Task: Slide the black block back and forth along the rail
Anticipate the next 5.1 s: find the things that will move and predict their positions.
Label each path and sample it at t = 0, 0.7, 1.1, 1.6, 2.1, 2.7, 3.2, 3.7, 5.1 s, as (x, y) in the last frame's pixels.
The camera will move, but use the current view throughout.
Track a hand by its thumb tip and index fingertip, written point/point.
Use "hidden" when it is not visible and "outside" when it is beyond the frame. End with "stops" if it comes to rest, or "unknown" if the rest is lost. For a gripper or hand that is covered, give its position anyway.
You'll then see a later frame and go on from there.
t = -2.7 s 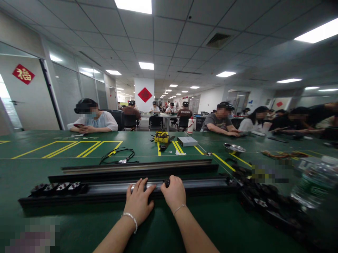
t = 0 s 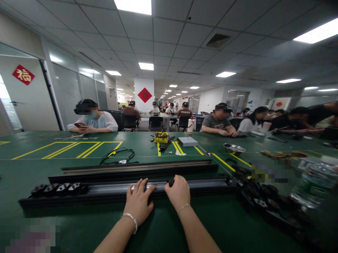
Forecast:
black sliding block: (172, 182) (173, 182) (174, 182) (176, 182) (177, 182) (178, 182) (182, 182) (184, 181) (188, 182)
right hand: (171, 183)/(172, 182) (173, 183)/(174, 183) (173, 183)/(175, 183) (175, 183)/(177, 182) (176, 183)/(177, 182) (178, 184)/(180, 179) (181, 183)/(183, 180) (182, 182)/(184, 183) (186, 182)/(187, 180)

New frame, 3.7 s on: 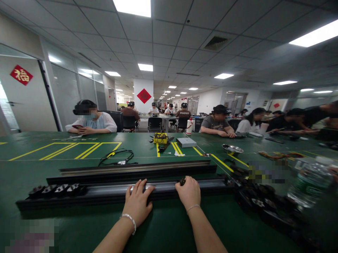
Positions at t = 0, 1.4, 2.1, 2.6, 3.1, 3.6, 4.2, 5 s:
black sliding block: (183, 182) (186, 183) (188, 182) (191, 182) (191, 182) (192, 182) (195, 182) (197, 181)
right hand: (181, 183)/(183, 184) (184, 183)/(186, 180) (186, 183)/(187, 181) (189, 183)/(191, 179) (190, 183)/(191, 180) (191, 183)/(192, 180) (193, 183)/(195, 178) (195, 183)/(197, 178)

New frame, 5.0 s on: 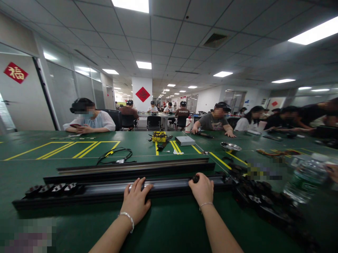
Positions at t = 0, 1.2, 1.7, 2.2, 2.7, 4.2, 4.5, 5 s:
black sliding block: (196, 179) (199, 179) (202, 179) (203, 179) (204, 179) (209, 179) stops
right hand: (193, 180)/(196, 176) (198, 181)/(200, 174) (200, 181)/(202, 175) (202, 181)/(203, 175) (202, 181)/(204, 175) (207, 180)/(209, 176) stops

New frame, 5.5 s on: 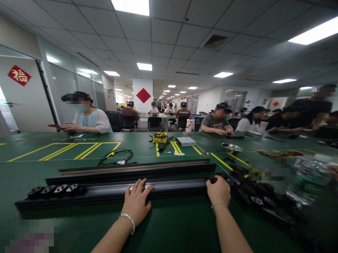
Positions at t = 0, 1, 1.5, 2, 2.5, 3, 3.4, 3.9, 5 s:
black sliding block: (213, 180) (215, 180) (217, 180) (219, 180) (220, 180) (221, 180) (222, 181) (218, 182) (222, 180)
right hand: (210, 181)/(214, 177) (213, 181)/(217, 178) (215, 181)/(219, 178) (216, 180)/(220, 178) (216, 180)/(220, 178) (218, 180)/(222, 178) (219, 180)/(223, 178) (215, 183)/(218, 178) (217, 183)/(216, 179)

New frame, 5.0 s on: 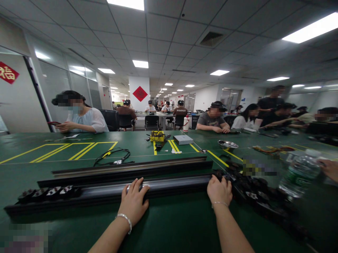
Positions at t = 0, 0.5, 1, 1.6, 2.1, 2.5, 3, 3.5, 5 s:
black sliding block: (218, 176) (220, 176) (221, 176) (222, 175) (222, 175) stops
left hand: (144, 200)/(149, 188) (145, 198)/(147, 190) (145, 197)/(147, 190) (145, 196)/(146, 191) (145, 196)/(146, 192) (143, 196)/(145, 192) (143, 196)/(145, 192) (143, 196)/(145, 192) (137, 198)/(138, 195)
right hand: (214, 179)/(212, 175) (215, 179)/(214, 175) (216, 179)/(214, 175) (218, 178)/(216, 175) (219, 179)/(217, 175) (220, 178)/(218, 175) (221, 178)/(219, 175) (221, 178)/(220, 175) (222, 177)/(227, 176)

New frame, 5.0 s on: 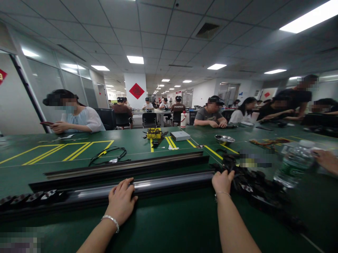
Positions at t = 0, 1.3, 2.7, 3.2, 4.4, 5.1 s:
left hand: (133, 196)/(135, 193) (85, 187)/(75, 186) (82, 191)/(79, 185) (82, 191)/(77, 186) (82, 190)/(77, 182) (81, 189)/(73, 184)
right hand: (218, 171)/(224, 169) (168, 177)/(166, 171) stops

